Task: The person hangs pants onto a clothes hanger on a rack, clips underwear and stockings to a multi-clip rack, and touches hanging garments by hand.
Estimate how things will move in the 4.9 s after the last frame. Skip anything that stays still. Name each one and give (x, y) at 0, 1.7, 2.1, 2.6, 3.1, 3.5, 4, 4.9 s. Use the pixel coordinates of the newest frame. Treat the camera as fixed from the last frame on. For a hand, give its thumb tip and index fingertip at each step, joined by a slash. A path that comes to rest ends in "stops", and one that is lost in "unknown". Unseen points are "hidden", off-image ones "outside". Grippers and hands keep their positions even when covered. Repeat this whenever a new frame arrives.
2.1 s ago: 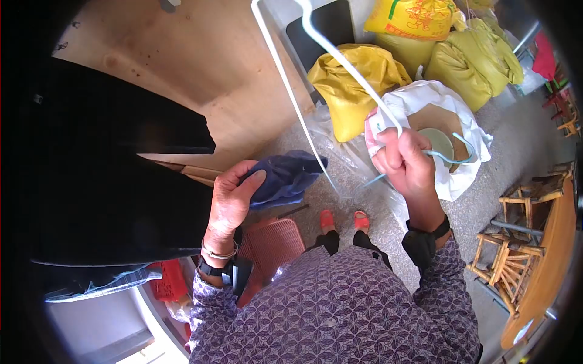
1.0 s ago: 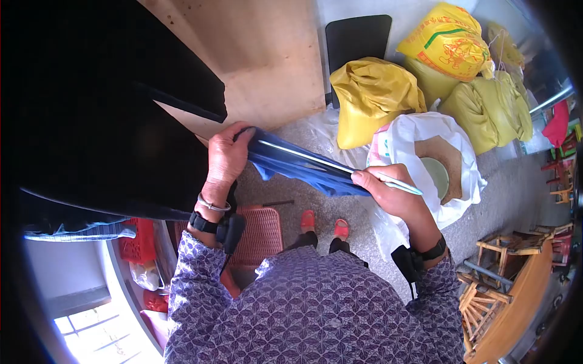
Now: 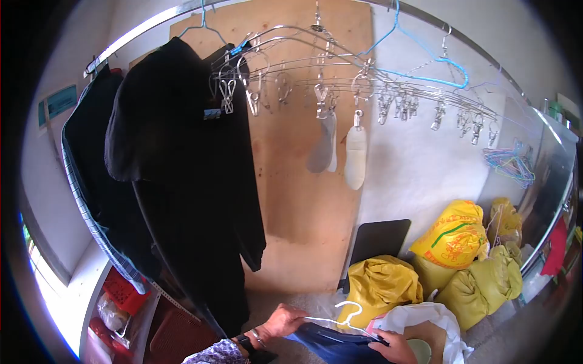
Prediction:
white-blue clothes hanger: (344, 325) hidden (452, 353) (461, 357) (371, 362) (355, 360) (347, 356) (347, 325)
blue underwear: (337, 346) hidden outside (339, 360) (337, 353) (320, 352) (309, 334) (288, 319)

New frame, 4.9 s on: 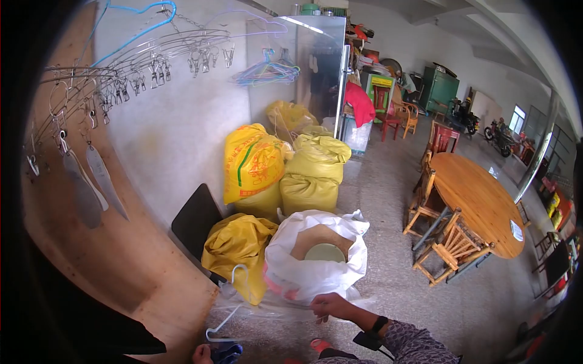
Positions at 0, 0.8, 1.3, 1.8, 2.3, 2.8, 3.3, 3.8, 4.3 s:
white-blue clothes hanger: (251, 314) (286, 139) (256, 23) (224, 14) (222, 20) (203, 22) stops
blue underwear: (226, 352) (222, 356) (223, 348) (223, 339) (224, 329) (210, 307) (183, 307) (163, 294) (136, 241)
left hand: (207, 354)/(208, 345) (205, 351)/(205, 348) (201, 335)/(203, 336) (204, 339)/(202, 338) (211, 328)/(207, 327) (186, 304)/(185, 302) (150, 282)/(149, 281) (132, 269)/(130, 267) (92, 203)/(92, 200)
right hand: (313, 307)/(312, 309) (339, 167)/(336, 170) (287, 35)/(286, 38) (239, 13)/(239, 16) (252, 36)/(254, 31) (176, 119)/(171, 117) (92, 99)/(96, 96) (84, 111)/(87, 109) (81, 135)/(81, 131)

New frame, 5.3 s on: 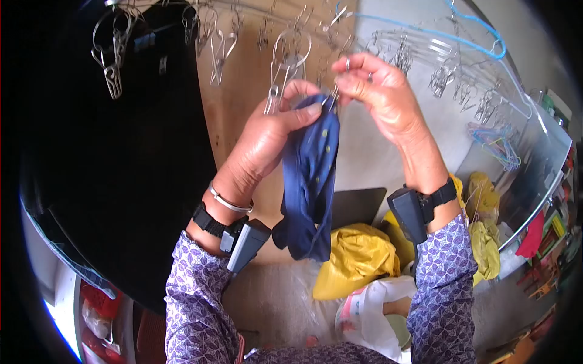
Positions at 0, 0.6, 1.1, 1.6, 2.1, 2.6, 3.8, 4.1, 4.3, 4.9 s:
blue underwear: (308, 177) (328, 160) (313, 182) (313, 182) (313, 182) hidden hidden hidden hidden hidden
metal multi-clip rack: (251, 23) (300, 23) (334, 27) hidden hidden hidden hidden hidden hidden hidden
left hand: (319, 108)/(320, 97) (289, 229)/(288, 228) (264, 283)/(262, 285) (261, 353)/(259, 354) outside outside unknown
right hand: (340, 79)/(335, 65) (326, 234)/(325, 209) (342, 312)/(349, 304) outside outside outside unknown

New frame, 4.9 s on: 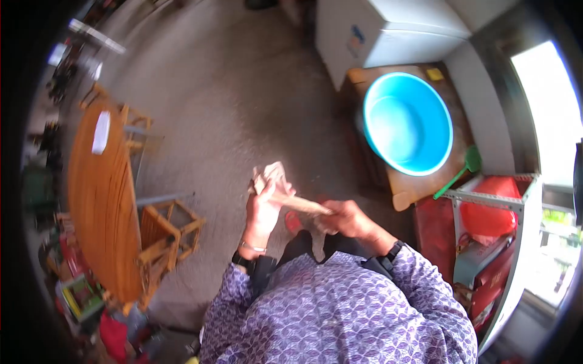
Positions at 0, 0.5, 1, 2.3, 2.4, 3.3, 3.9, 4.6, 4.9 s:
pinkish-beige stocking: (275, 176) (221, 208) (233, 221) (288, 249) (288, 250) hidden hidden (220, 261) (222, 259)
tan stocking: (302, 205) (262, 223) (266, 232) (285, 228) (287, 223) (242, 223) (219, 247) (211, 254) (208, 252)
left hand: (272, 182)/(279, 173) (216, 221)/(220, 206) (225, 231)/(227, 216) (284, 237)/(284, 226) (282, 236)/(283, 225) (267, 236)/(266, 221) (207, 226)/(216, 216) (219, 262)/(225, 253) (216, 261)/(224, 250)
right hand: (323, 220)/(318, 219) (309, 213)/(305, 213) (307, 218)/(303, 210) (295, 225)/(293, 219) (301, 215)/(300, 213) (271, 234)/(272, 231) (263, 283)/(255, 282) (217, 249)/(217, 241) (225, 246)/(225, 246)

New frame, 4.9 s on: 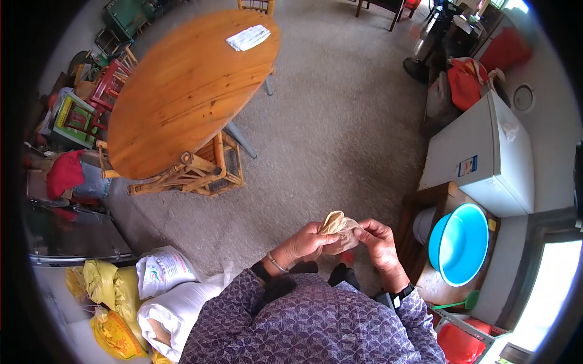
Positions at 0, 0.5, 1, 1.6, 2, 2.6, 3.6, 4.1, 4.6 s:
pinkish-beige stocking: (344, 238) (344, 231) (360, 238) (369, 241) (356, 249) (328, 274) outside outside outside
tan stocking: (332, 223) (323, 217) (356, 228) (362, 235) (350, 247) (319, 281) outside outside outside
left hand: (338, 236)/(345, 232) (331, 227)/(333, 221) (358, 230)/(359, 222) (365, 238)/(363, 228) (351, 247)/(349, 244) (319, 282)/(319, 274) outside outside outside
right hand: (357, 231)/(354, 231) (364, 222)/(361, 218) (378, 225)/(369, 222) (373, 239)/(371, 237) (360, 247)/(360, 246) (331, 280)/(329, 276) outside outside outside

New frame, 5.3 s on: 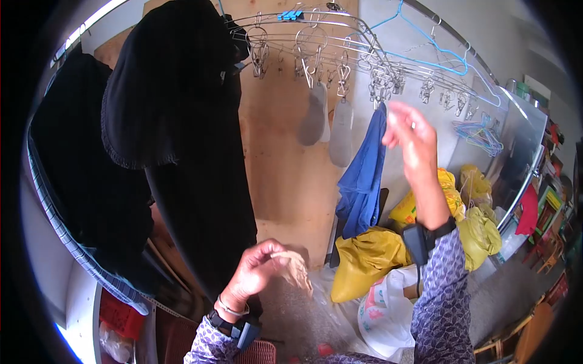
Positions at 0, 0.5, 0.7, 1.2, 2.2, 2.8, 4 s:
metal multi-clip rack: (314, 44) (304, 52) (293, 51) (298, 59) (287, 59) (286, 54) (284, 61)
pinkish-beige stocking: (299, 268) (311, 228) (325, 189) (366, 151) (364, 150) (376, 159) (376, 159)
tan stocking: (293, 271) (274, 246) (282, 222) (284, 191) (287, 178) (264, 166) (281, 171)
left hand: (285, 259)/(288, 257) (295, 199)/(295, 196) (311, 177)/(311, 173) (351, 133)/(351, 132) (346, 125)/(345, 123) (318, 114)/(319, 115) (324, 107)/(325, 110)
right hand: (390, 116)/(388, 107) (369, 88)/(370, 90) (368, 96)/(366, 89) (370, 97)/(368, 87) (374, 96)/(368, 87) (339, 74)/(339, 80) (339, 81)/(335, 88)

